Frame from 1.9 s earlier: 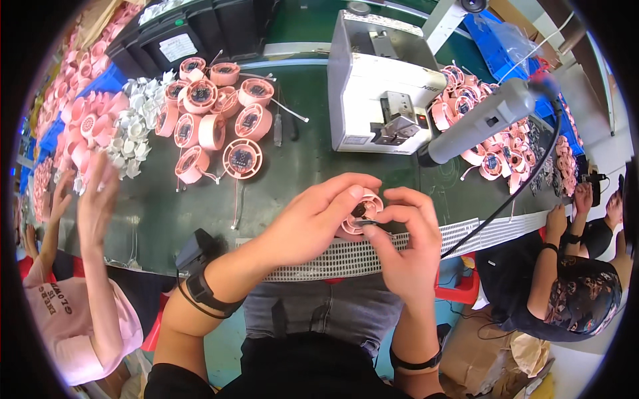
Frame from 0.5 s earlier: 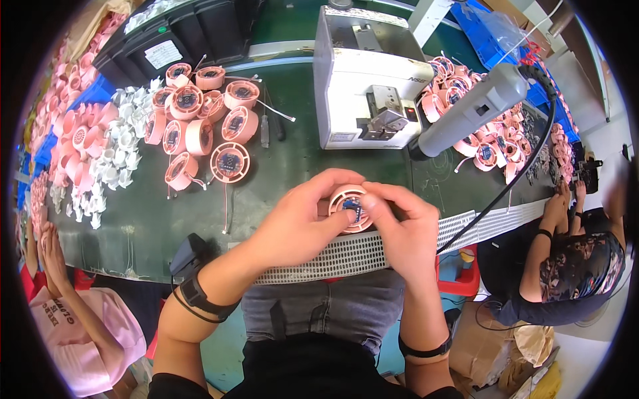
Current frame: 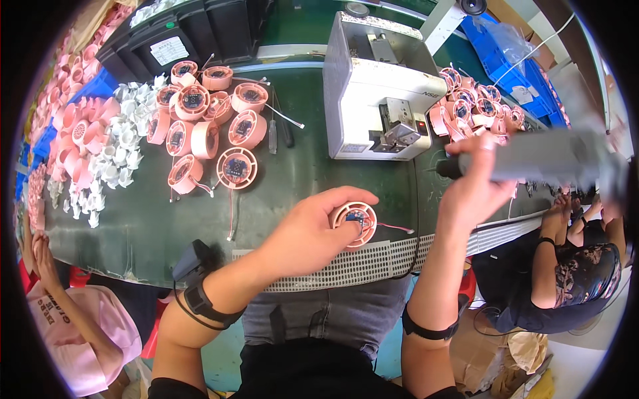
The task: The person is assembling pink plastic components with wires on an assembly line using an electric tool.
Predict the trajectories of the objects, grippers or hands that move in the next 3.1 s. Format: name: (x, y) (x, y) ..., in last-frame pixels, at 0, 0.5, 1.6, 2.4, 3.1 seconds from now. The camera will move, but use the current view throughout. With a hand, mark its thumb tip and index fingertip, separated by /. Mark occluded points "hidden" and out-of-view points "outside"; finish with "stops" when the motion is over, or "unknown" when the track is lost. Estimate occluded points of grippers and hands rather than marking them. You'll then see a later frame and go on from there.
gray electric screwdriver: (534, 157) (519, 94) (502, 184) (410, 114) (370, 89)
pink round housing with wire: (354, 223) (354, 230) (354, 228) (340, 215) (248, 130)
left hand: (359, 227)/(373, 204) (359, 231)/(370, 215) (361, 232)/(370, 218) (347, 216)/(352, 199) (268, 189)/(267, 158)
right hand: (470, 125)/(488, 115) (447, 64)/(472, 43) (397, 171)/(432, 133) (383, 168)/(415, 126) (307, 264)/(311, 254)

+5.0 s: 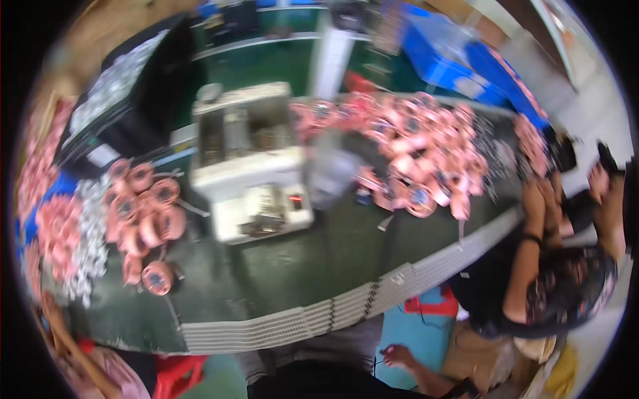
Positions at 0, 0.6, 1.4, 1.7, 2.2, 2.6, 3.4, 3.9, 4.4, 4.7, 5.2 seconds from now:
gray electric screwdriver: (329, 170) (329, 170) (329, 170) (329, 170) (329, 170) (329, 170) (329, 170) (418, 185) (325, 146) (323, 152) (329, 271)
pink round housing with wire: (460, 205) (456, 193) (331, 298) (323, 298) (326, 301) (321, 301) (304, 290) (302, 278) (302, 283) stops
left hand: (278, 395)/(276, 390) (200, 335)/(201, 332) (276, 322)/(306, 296) (267, 327)/(292, 297) (275, 328)/(300, 301) (280, 321)/(299, 298) (286, 317)/(290, 293) (284, 299)/(289, 276) stops
right hand: (385, 350)/(387, 354) (456, 216)/(478, 206) (306, 360)/(294, 341) (300, 350)/(287, 335) (303, 343)/(296, 339) (300, 334)/(291, 327) (352, 340)/(365, 316) (344, 197)/(378, 146) (244, 164)/(276, 116) (246, 162)/(277, 123) (270, 252)/(290, 198)

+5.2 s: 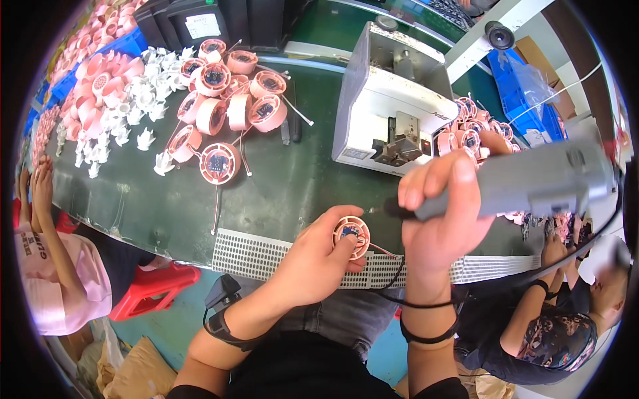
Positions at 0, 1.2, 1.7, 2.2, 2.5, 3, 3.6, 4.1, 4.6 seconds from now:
gray electric screwdriver: (514, 184) (464, 190) (489, 143) stops
pink round housing with wire: (350, 236) (345, 238) (270, 150) (225, 137) (224, 149) stops
pink round housing with wire: (470, 186) (470, 186) (465, 196) (445, 232) (397, 244) (347, 250) (333, 241) (336, 245) (322, 224)
left hand: (355, 235)/(361, 218) (342, 229)/(351, 213) (276, 180)/(275, 148) (254, 166)/(253, 137) (374, 246)/(386, 225) (333, 240)/(346, 215) (316, 224)/(336, 209) (329, 219)/(342, 208) (305, 209)/(320, 194)
right hand: (460, 156)/(476, 124) (403, 209)/(430, 158) (457, 205)/(469, 192) (433, 247)/(450, 239) (377, 269)/(400, 246) (391, 257)/(401, 239) (362, 265)/(365, 257) (352, 247)/(364, 245) (370, 240)/(377, 226)

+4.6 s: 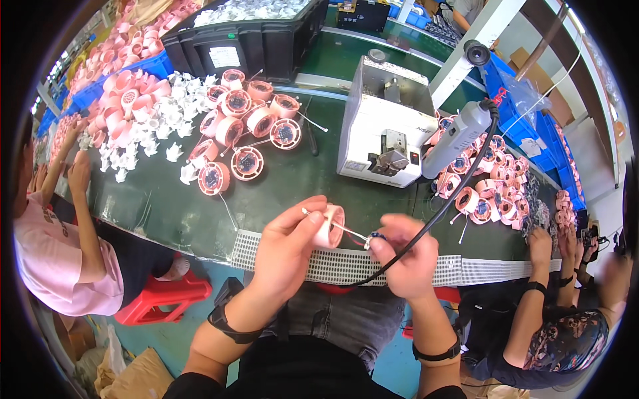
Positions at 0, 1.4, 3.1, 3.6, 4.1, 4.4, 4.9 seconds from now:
gray electric screwdriver: (456, 139) (456, 139) (467, 162) (451, 151) (459, 157) (476, 162) (477, 159)
pink round housing with wire: (329, 226) (352, 214) (353, 203) (355, 204) (355, 204) (354, 207) (356, 209)
left hand: (314, 212)/(326, 202) (357, 210)/(359, 201) (354, 199)/(361, 196) (357, 201)/(365, 197) (358, 198)/(365, 197) (354, 202)/(364, 196) (357, 203)/(367, 207)
right hand: (370, 242)/(375, 228) (423, 161)/(459, 146) (452, 151)/(430, 128) (439, 135)/(417, 122) (456, 141)/(429, 123) (481, 146)/(453, 122) (487, 146)/(459, 122)

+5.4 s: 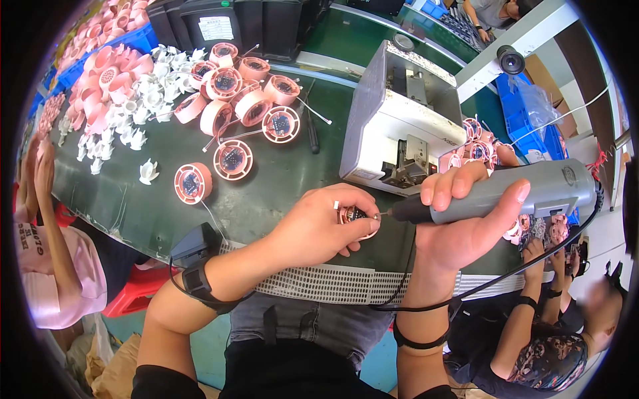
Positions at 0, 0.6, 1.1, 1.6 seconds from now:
gray electric screwdriver: (507, 193) (506, 192) (507, 195) (490, 189)
right hand: (535, 191)/(500, 147) (531, 190)/(497, 145) (530, 192)/(497, 146) (502, 187)/(464, 143)

